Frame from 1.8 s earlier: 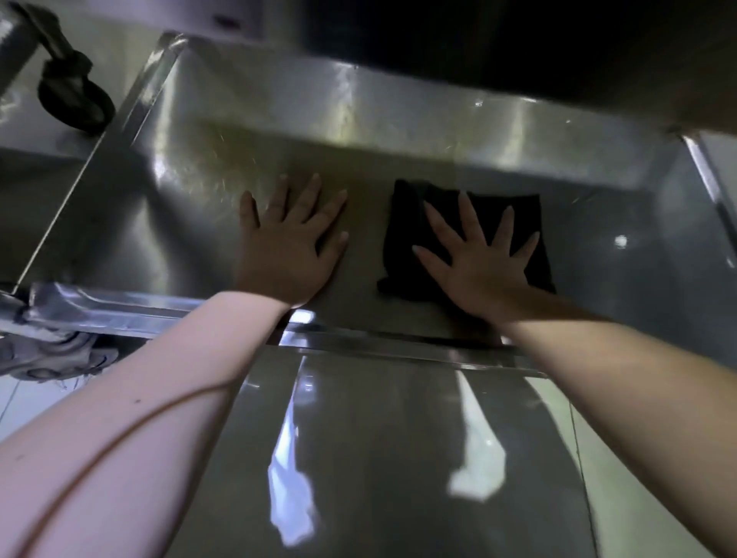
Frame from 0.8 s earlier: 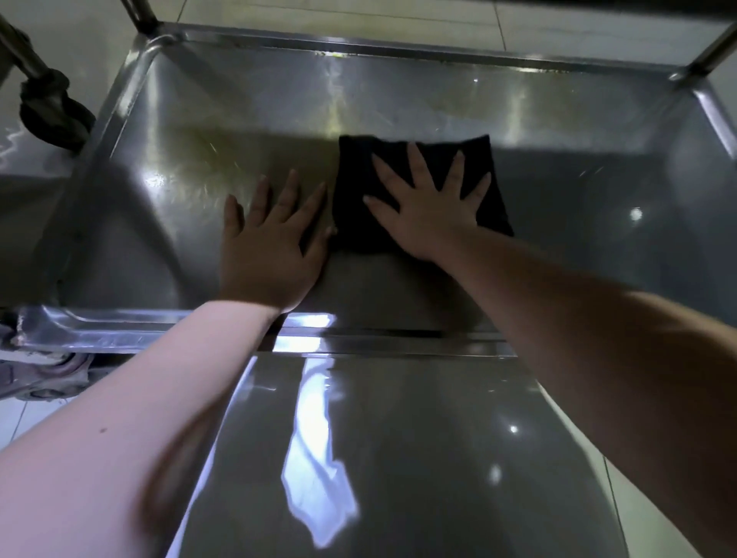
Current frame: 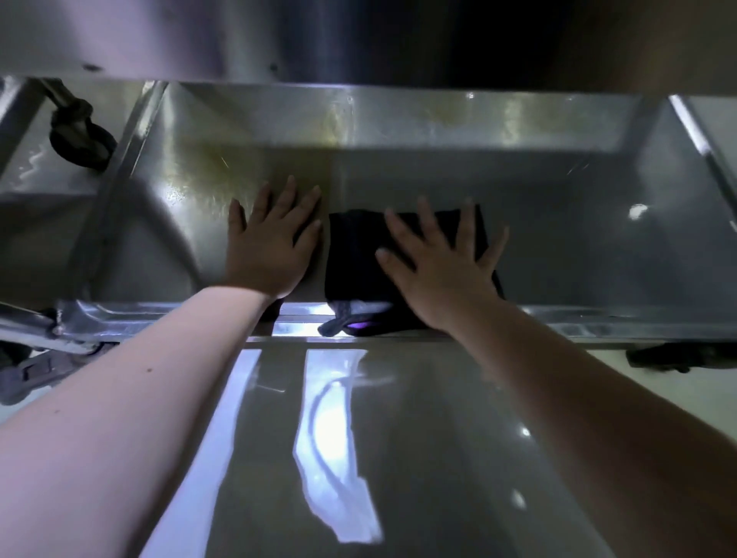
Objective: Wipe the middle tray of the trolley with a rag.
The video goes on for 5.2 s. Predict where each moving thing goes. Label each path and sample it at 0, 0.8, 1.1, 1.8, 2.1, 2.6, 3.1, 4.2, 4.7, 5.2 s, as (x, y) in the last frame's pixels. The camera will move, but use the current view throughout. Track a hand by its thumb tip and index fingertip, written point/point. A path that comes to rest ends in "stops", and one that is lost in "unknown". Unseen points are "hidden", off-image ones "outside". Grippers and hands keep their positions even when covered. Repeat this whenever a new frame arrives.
dark folded rag: (409, 270) (304, 234) (296, 250) (289, 245) (308, 165) (269, 273) (149, 285) (189, 204) (162, 238) (178, 191)
left hand: (314, 220)/(314, 183) (369, 239)/(349, 191) (363, 257)/(348, 208) (357, 249)/(346, 198) (367, 172)/(356, 132) (334, 292)/(330, 238) (221, 291)/(211, 237) (249, 218)/(244, 174) (227, 245)/(221, 197) (240, 201)/(230, 158)
right hand: (393, 246)/(402, 200) (446, 262)/(457, 216) (444, 262)/(458, 215) (399, 239)/(412, 197) (398, 242)/(411, 198) (398, 245)/(410, 201) (302, 254)/(307, 210) (291, 267)/(295, 217) stops

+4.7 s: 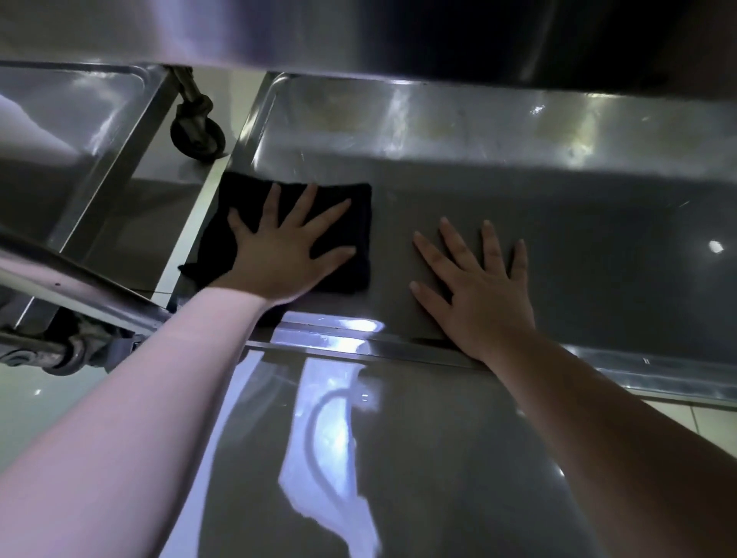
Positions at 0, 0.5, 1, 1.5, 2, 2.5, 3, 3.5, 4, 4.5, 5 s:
dark folded rag: (288, 235) (303, 189) (283, 275) (344, 284) (329, 267) (276, 263) (325, 188) (307, 177) (376, 216) (390, 253) (303, 257)
left hand: (350, 248)/(345, 198) (362, 204)/(353, 160) (350, 298)/(344, 237) (435, 307)/(425, 246) (394, 286)/(381, 227) (347, 273)/(332, 218) (392, 189)/(371, 147) (369, 187)/(355, 148) (433, 237)/(425, 187) (456, 277)/(438, 220) (382, 275)/(360, 222)
right hand: (418, 282)/(423, 228) (415, 278)/(422, 225) (445, 262)/(455, 212) (543, 260)/(560, 221) (544, 265)/(560, 224) (497, 272)/(505, 226) (494, 271)/(506, 224) stops

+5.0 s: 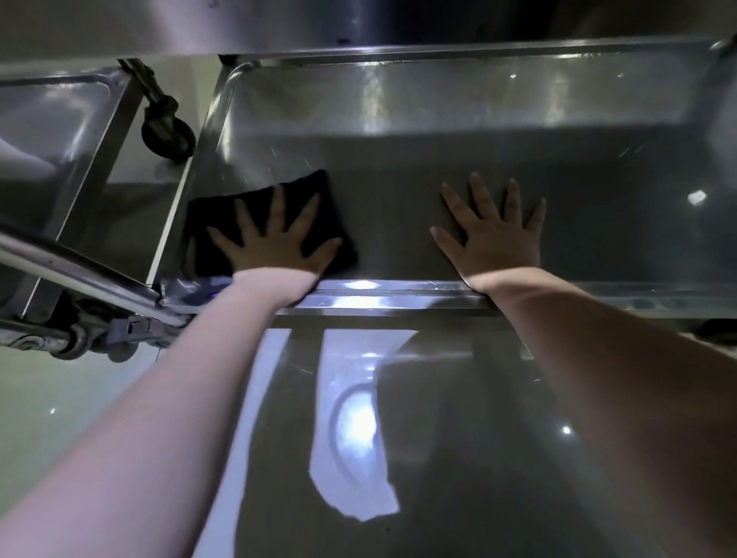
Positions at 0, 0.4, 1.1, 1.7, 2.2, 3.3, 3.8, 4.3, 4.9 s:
dark folded rag: (268, 230) (378, 242) (519, 239) (359, 189) (481, 155) (513, 229) (665, 226) (573, 249) outside
left hand: (341, 238)/(318, 195) (444, 258)/(426, 205) (587, 265)/(575, 209) (418, 193)/(387, 155) (546, 171)/(527, 130) (482, 202)/(470, 166) (465, 223)/(465, 186) (463, 225)/(460, 188) (508, 200)/(497, 169)
right hand: (437, 227)/(449, 185) (484, 218)/(484, 169) (584, 220)/(583, 182) (552, 231)/(551, 183) (556, 233)/(554, 186) (535, 200)/(539, 162) (616, 231)/(626, 186) (526, 268)/(527, 219) (697, 255)/(711, 209)

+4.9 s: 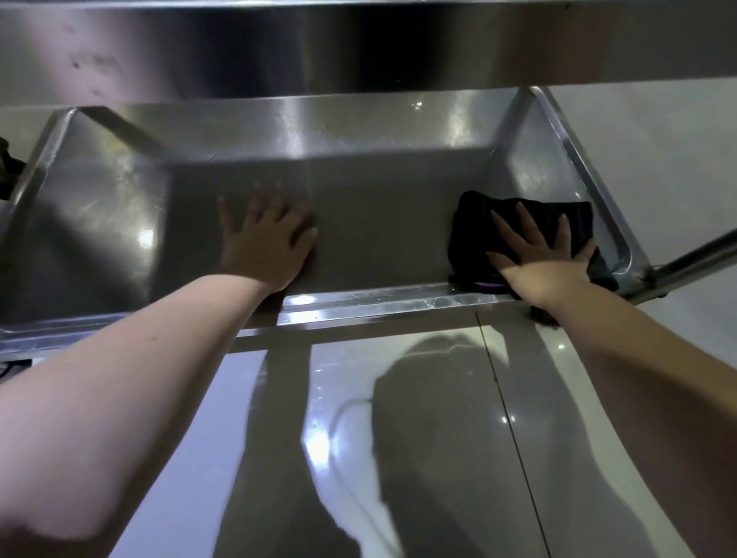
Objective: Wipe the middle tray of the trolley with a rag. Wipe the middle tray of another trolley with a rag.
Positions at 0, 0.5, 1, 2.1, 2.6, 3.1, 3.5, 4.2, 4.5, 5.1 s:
dark folded rag: (527, 246) (492, 231) (469, 167) (484, 249) (417, 267) (402, 264) (420, 297) hidden hidden hidden
left hand: (320, 221)/(314, 193) (383, 224)/(369, 186) (379, 220)/(351, 180) (369, 220)/(360, 189) (345, 210)/(354, 194) (370, 237)/(364, 216) (348, 289)/(370, 265) unknown
right hand: (487, 254)/(492, 214) (447, 228)/(461, 187) (446, 172)/(452, 139) (454, 261)/(455, 213) (369, 281)/(374, 235) (431, 237)/(429, 216) (497, 298)/(471, 283) unknown

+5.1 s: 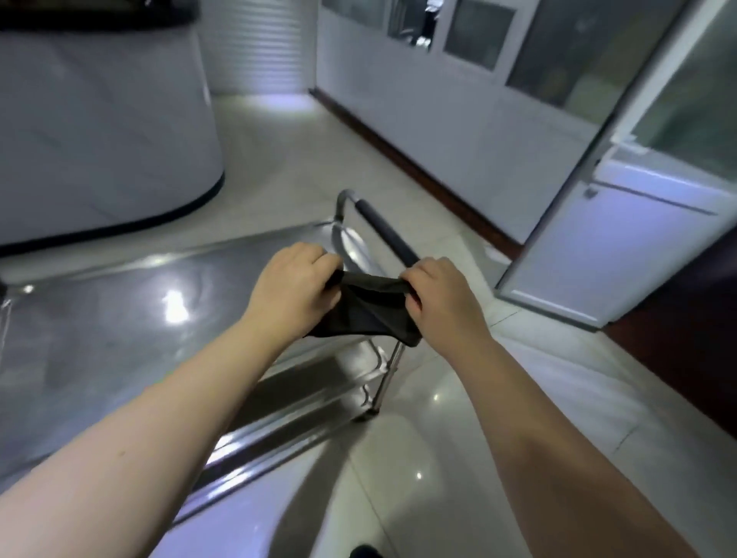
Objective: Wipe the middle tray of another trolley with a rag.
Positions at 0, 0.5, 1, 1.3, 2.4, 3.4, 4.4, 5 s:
dark folded rag: (368, 306) (533, 263) (702, 194) (636, 166) (451, 92) (276, 69) (159, 126) (180, 169)
left hand: (328, 291)/(327, 276) (510, 227)/(511, 213) (660, 165)/(665, 152) (609, 131)/(612, 122) (437, 88)/(437, 85) (267, 65)/(265, 64) (170, 132)/(163, 128) (200, 170)/(200, 172)
right hand: (410, 293)/(404, 283) (602, 241)/(599, 238) outside (683, 136)/(674, 131) (463, 82)/(459, 79) (277, 57)/(272, 58) (135, 115)/(135, 119) (154, 168)/(161, 169)

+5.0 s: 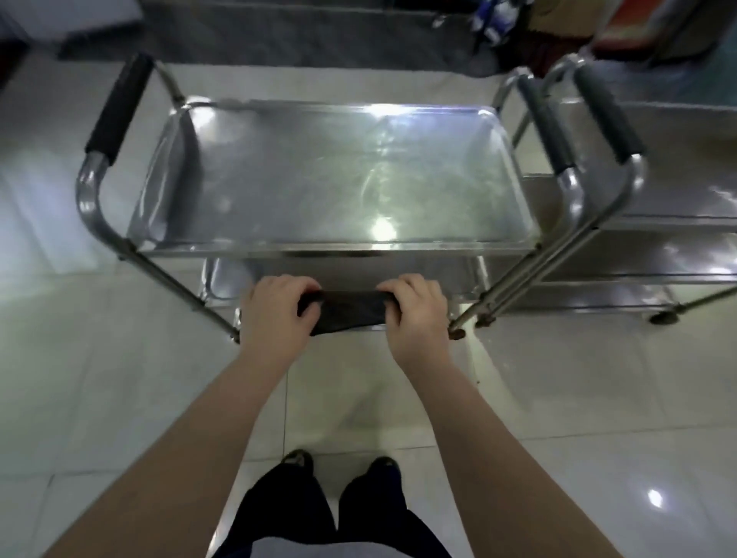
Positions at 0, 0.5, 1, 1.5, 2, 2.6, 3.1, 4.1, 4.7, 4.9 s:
dark folded rag: (349, 311) (347, 309) (367, 298) (371, 278) (436, 264) (441, 274) (425, 276) (432, 264) (455, 272) (453, 245)
left hand: (314, 306)/(316, 292) (319, 307)/(323, 299) (350, 289)/(348, 284) (351, 248)/(349, 236) (360, 253)/(360, 237) (360, 251)/(360, 237) (364, 251)/(363, 236) (395, 250)/(396, 235) stops
right hand: (395, 307)/(383, 292) (382, 310)/(371, 300) (391, 293)/(384, 286) (364, 266)/(366, 251) (416, 254)/(428, 241) (416, 267)/(431, 249) (405, 274)/(412, 252) (412, 263)/(419, 243) (435, 266)/(442, 246) (431, 241)/(438, 223)

